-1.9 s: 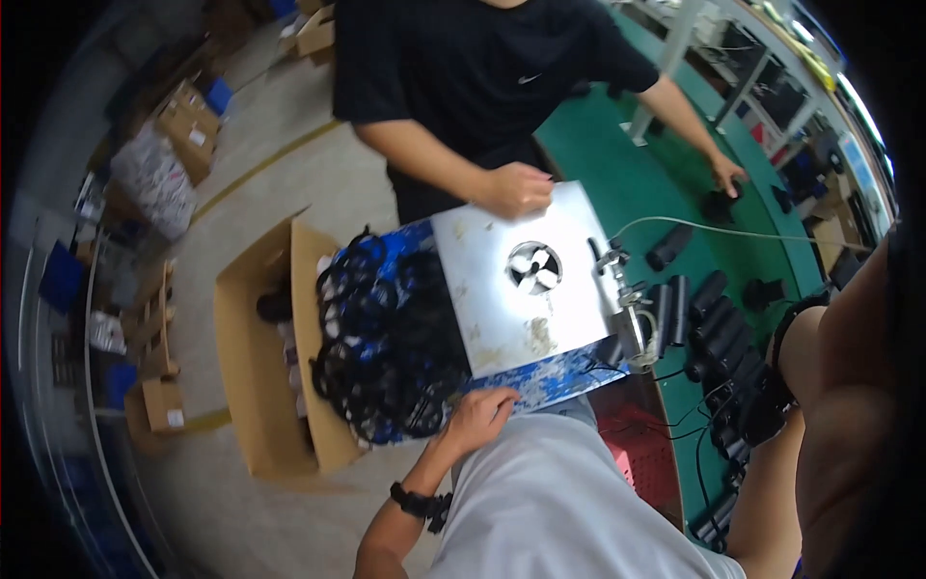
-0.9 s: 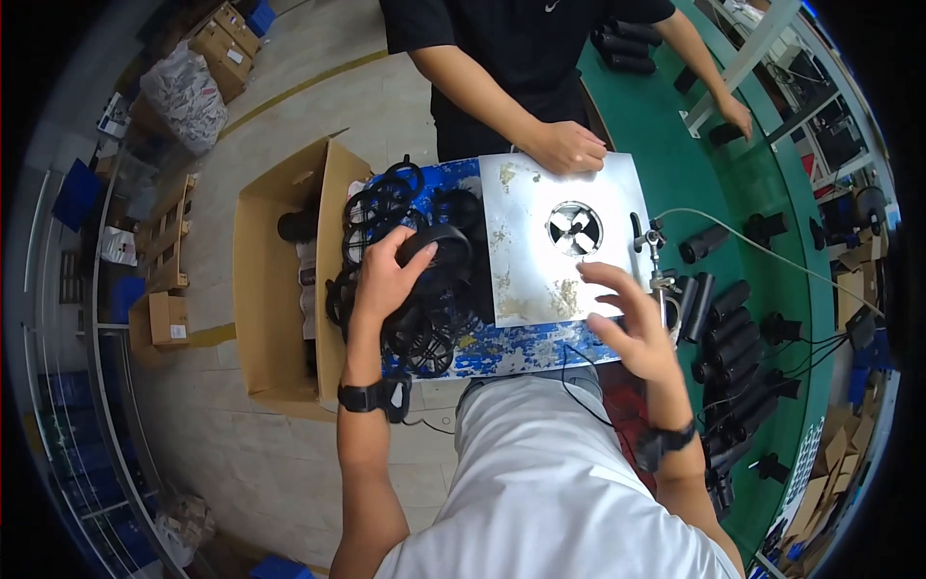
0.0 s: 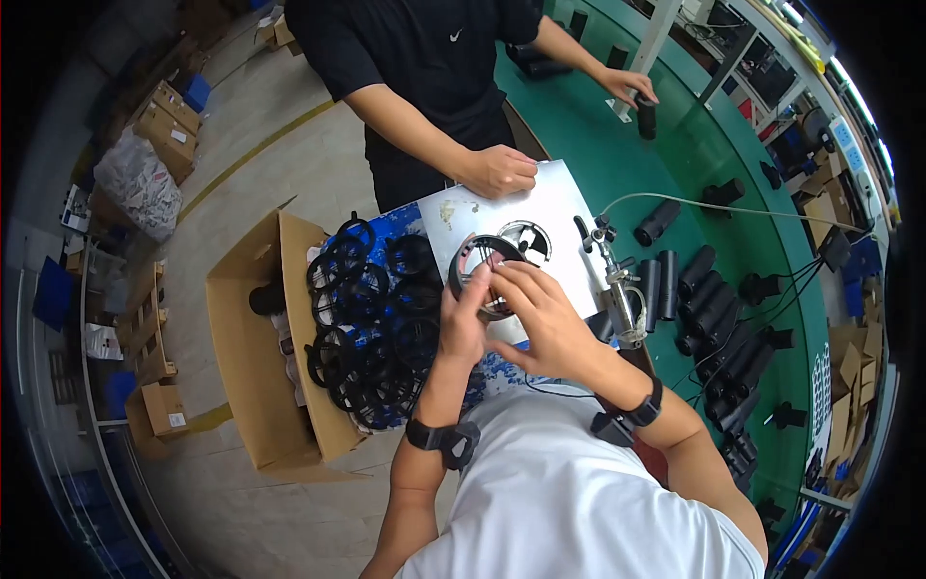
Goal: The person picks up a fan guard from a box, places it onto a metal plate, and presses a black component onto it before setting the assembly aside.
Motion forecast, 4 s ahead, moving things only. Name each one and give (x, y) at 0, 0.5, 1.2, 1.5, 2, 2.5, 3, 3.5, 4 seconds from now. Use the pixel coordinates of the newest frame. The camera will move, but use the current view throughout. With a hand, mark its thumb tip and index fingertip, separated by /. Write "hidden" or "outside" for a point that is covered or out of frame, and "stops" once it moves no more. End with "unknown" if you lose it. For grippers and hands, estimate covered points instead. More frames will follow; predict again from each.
black round fan guard: (488, 275) (506, 283) (519, 240) (523, 246) (522, 245) (520, 243) (515, 235) (520, 245) (520, 245)
left hand: (475, 272)/(481, 245) (473, 265)/(486, 271) (509, 240)/(504, 213) (528, 268)/(493, 222) (536, 271)/(493, 221) (522, 280)/(520, 263) (518, 275)/(513, 266) (416, 347)/(411, 331) (349, 367)/(335, 356)
right hand: (506, 323)/(502, 277) (508, 288)/(507, 269) (531, 241)/(535, 216) (542, 265)/(547, 243) (627, 270)/(621, 262) (532, 233)/(537, 222) (521, 228)/(525, 204) (538, 337)/(534, 323) (536, 369)/(524, 357)

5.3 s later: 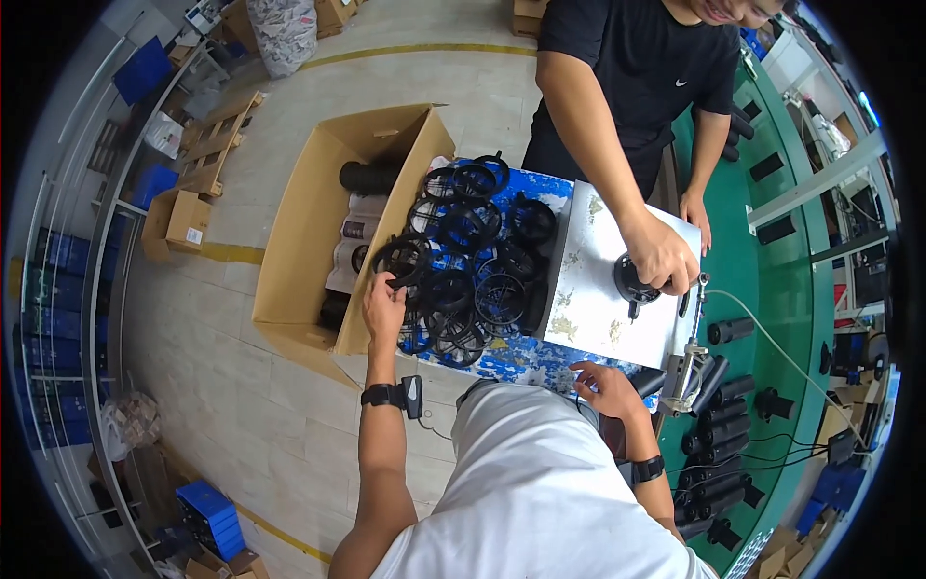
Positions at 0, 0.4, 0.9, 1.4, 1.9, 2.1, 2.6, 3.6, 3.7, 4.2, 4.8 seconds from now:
black round fan guard: (401, 262) (522, 299) (585, 332) (593, 321) (636, 275) (637, 272) (635, 276) (635, 275) (635, 275) (625, 267) (634, 268)
left hand: (403, 291)/(392, 277) (470, 298)/(480, 288) (545, 301)/(555, 269) (577, 310)/(577, 303) (625, 278)/(630, 252) (627, 267)/(638, 244) (623, 302)/(621, 243) (629, 303)/(624, 241) (630, 302)/(624, 245) (606, 295)/(622, 284) (601, 304)/(618, 288)
right hand: (580, 387)/(575, 371) (609, 335)/(613, 301) (579, 325)/(576, 307) (591, 330)/(598, 315) (637, 285)/(650, 263) (646, 282)/(660, 259) (654, 292)/(656, 278) (691, 346)/(687, 341) (709, 334)/(706, 330) (632, 259)/(634, 254) (632, 277)/(649, 263)

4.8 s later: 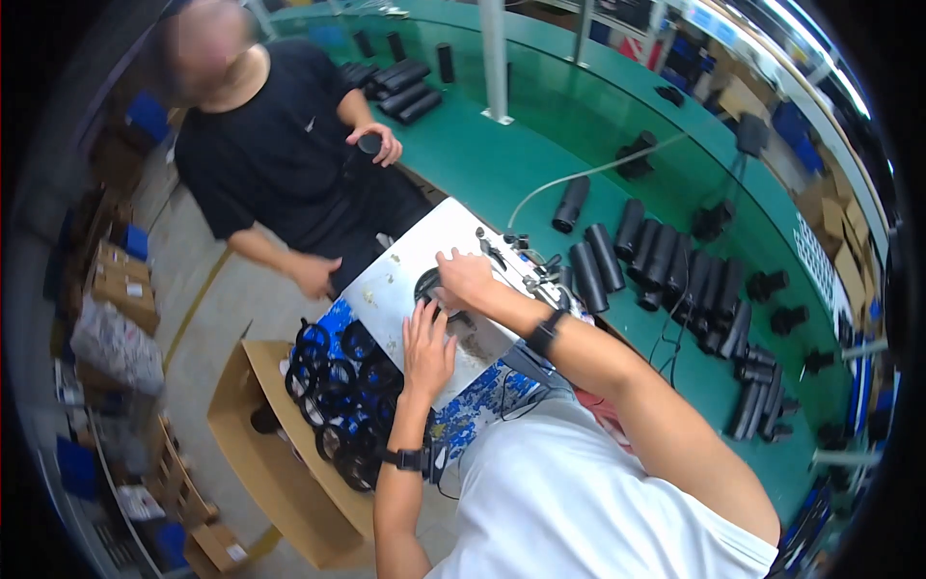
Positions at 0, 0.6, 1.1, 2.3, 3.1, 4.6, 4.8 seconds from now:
black round fan guard: hidden (357, 462) (355, 460) (429, 398) (463, 371) (442, 288) (445, 285)
left hand: (447, 339)/(443, 316) (393, 472)/(401, 482) (371, 444)/(383, 462) (408, 403)/(387, 388) (451, 387)/(441, 375) (444, 296)/(416, 271) (463, 307)/(414, 279)
right hand: (448, 290)/(448, 265) (532, 402)/(526, 394) (519, 390)/(511, 380) (435, 390)/(429, 392) (464, 374)/(467, 368) (458, 277)/(444, 260) (469, 279)/(457, 263)

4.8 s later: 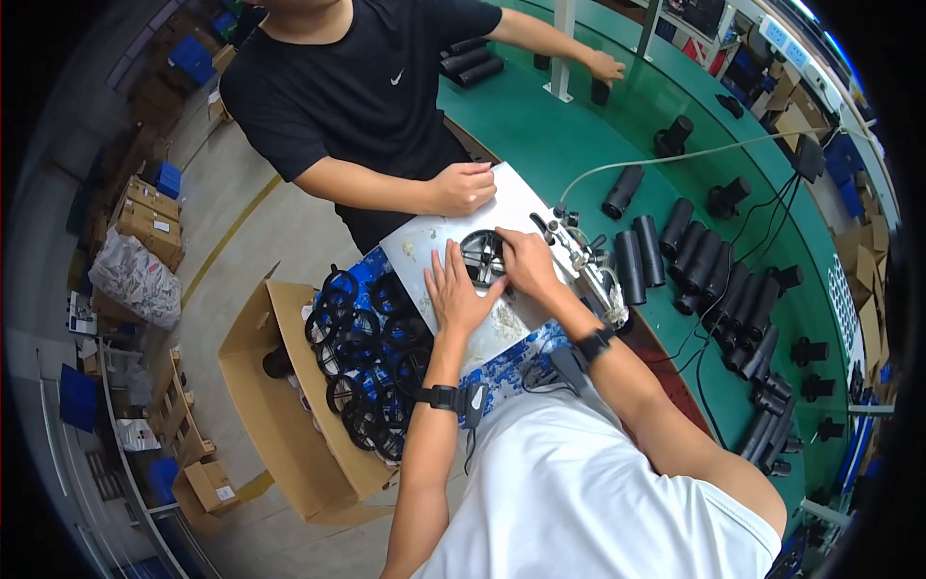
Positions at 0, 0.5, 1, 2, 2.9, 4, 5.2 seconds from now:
black round fan guard: hidden hidden hidden hidden (411, 394) (480, 352) (481, 342)
left hand: (498, 282)/(453, 248) (499, 286)/(448, 251) (494, 297)/(484, 269) (445, 349)/(439, 330) (446, 395)/(439, 381) (466, 343)/(463, 328) (472, 336)/(469, 326)
right hand: (509, 254)/(499, 236) (607, 266)/(589, 243) (501, 243)/(499, 229) (504, 304)/(507, 289) (505, 326)/(521, 331) (482, 344)/(484, 349) (481, 357)/(482, 343)

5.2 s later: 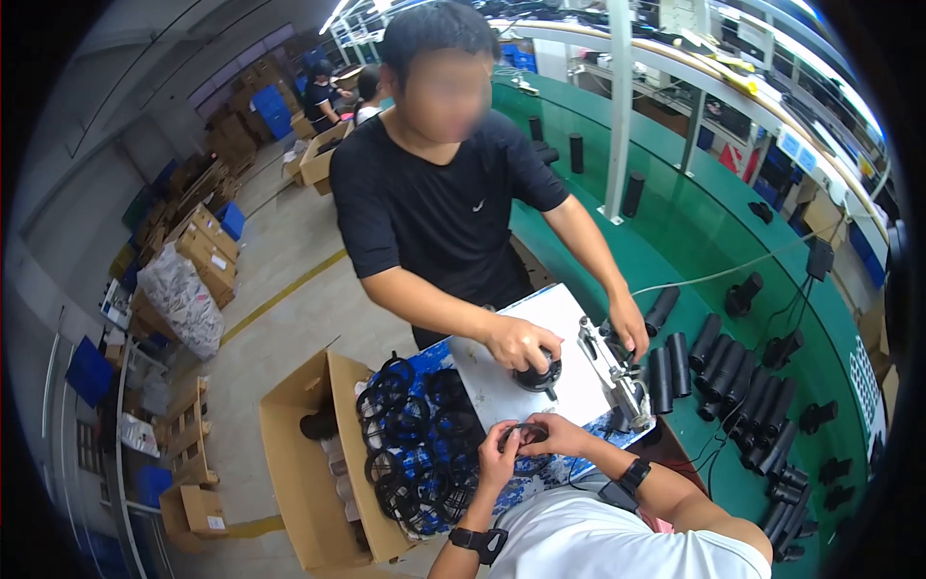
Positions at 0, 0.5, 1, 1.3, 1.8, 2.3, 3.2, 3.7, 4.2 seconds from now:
black round fan guard: (522, 439) (530, 399) (518, 374) (534, 405) (534, 395) (534, 389) (537, 367) stops
left hand: (515, 432)/(514, 423) (515, 421)/(518, 414) (492, 371)/(508, 357) (533, 400)/(551, 401) (497, 383)/(516, 391) (537, 390)/(524, 380) (524, 364)/(519, 338) (552, 387)/(516, 344) (530, 392)/(530, 374)
right hand: (521, 450)/(523, 439) (536, 409)/(537, 385) (543, 385)/(535, 362) (541, 395)/(531, 390) (533, 400)/(534, 383) (540, 391)/(543, 367) (547, 392)/(564, 357) (641, 347)/(637, 343) (582, 338)/(581, 328)

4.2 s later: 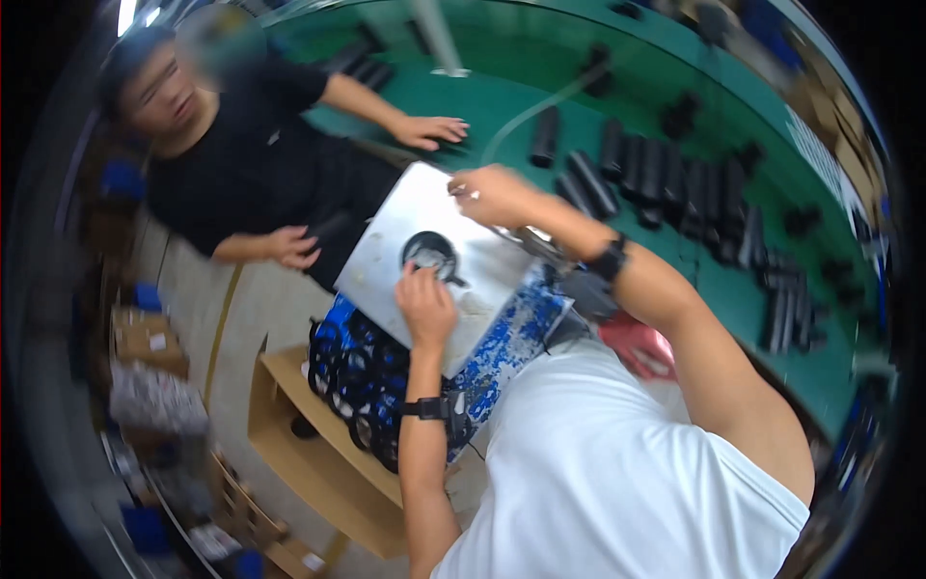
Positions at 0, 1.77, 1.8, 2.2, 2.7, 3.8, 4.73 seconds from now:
black round fan guard: hidden (438, 399) (438, 399) (442, 395) (419, 405) (465, 305) (455, 301)
left hand: (444, 289)/(433, 272) (457, 412)/(449, 410) (456, 411)/(448, 409) (462, 401)/(449, 402) (415, 416)/(414, 419) (448, 329)/(438, 311) (461, 304)/(433, 294)
right hand: (462, 210)/(458, 199) (585, 343)/(586, 333) (584, 342)/(585, 332) (571, 339)/(570, 330) (522, 350)/(507, 338) (474, 311)/(463, 295) (463, 304)/(451, 277)

